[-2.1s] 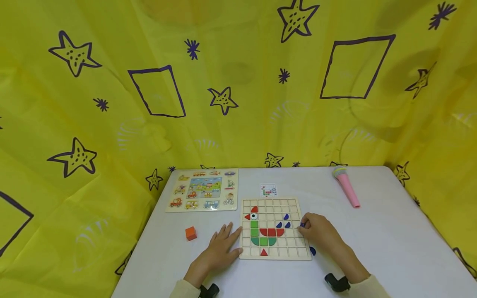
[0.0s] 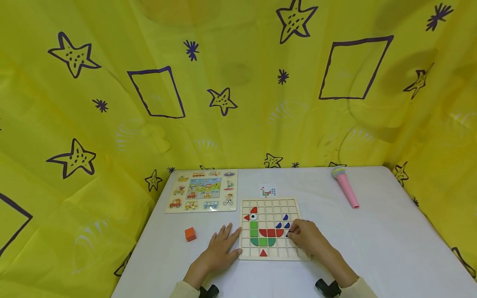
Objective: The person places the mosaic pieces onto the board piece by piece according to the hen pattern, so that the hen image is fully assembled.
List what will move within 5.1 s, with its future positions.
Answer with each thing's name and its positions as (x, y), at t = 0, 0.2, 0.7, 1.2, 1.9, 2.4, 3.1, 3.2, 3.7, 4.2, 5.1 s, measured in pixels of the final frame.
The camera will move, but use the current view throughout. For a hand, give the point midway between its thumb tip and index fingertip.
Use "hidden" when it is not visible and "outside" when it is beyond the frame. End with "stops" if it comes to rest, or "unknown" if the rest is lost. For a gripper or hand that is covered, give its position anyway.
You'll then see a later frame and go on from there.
blue semicircle mosaic piece: (308, 222) (308, 222) (308, 222) (307, 220) (310, 215) (312, 213) (305, 213) (301, 213) (295, 215) stops
right hand: (294, 236) (298, 233) (318, 223) (315, 222) (316, 218) (319, 218) (310, 218) (306, 219) (299, 221) stops

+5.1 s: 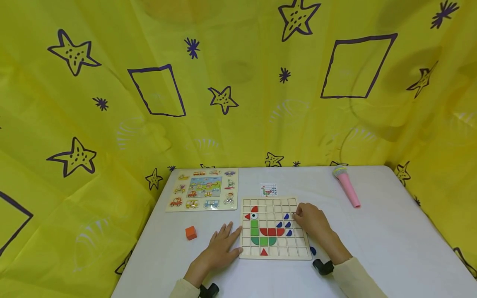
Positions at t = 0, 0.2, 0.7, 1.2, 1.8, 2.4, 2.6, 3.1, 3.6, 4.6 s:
blue semicircle mosaic piece: (305, 223) (305, 223) (305, 223) (305, 223) (305, 221) (306, 223) (307, 222) (308, 222) (313, 219) (315, 219)
right hand: (299, 218) (299, 219) (301, 220) (314, 218) (309, 223) (311, 223) (314, 222) (313, 223) (318, 221) (319, 224)

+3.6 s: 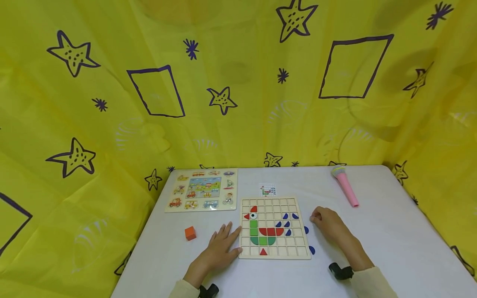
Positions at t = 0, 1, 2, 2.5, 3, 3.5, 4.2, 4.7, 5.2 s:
blue semicircle mosaic piece: (312, 219) (313, 219) (296, 221) stops
right hand: (317, 220) (318, 223) (300, 225) (300, 226) (302, 228) (315, 231) (312, 230) (315, 227) (310, 225)

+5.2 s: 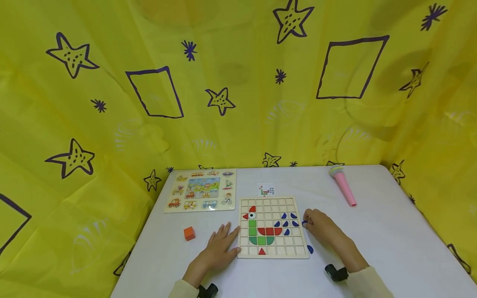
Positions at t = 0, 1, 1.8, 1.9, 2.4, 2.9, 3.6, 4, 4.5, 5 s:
blue semicircle mosaic piece: (305, 222) (310, 226) (297, 231) stops
blue semicircle mosaic piece: (310, 249) (310, 249) (310, 249) (310, 249) (310, 249) (310, 249) (310, 249) (309, 248) (312, 243) (316, 239)
right hand: (308, 224) (315, 230) (301, 235) (301, 236) (300, 235) (300, 235) (308, 239) (311, 245) (317, 244) (321, 241)

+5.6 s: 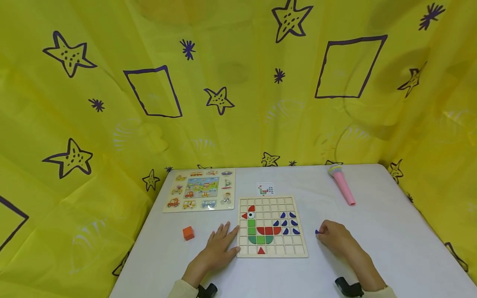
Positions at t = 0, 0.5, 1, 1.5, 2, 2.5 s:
blue semicircle mosaic piece: (317, 232) (315, 233) (309, 235) (297, 240) (297, 239) hidden
right hand: (324, 236) (320, 237) (313, 240) (302, 244) (301, 243) unknown

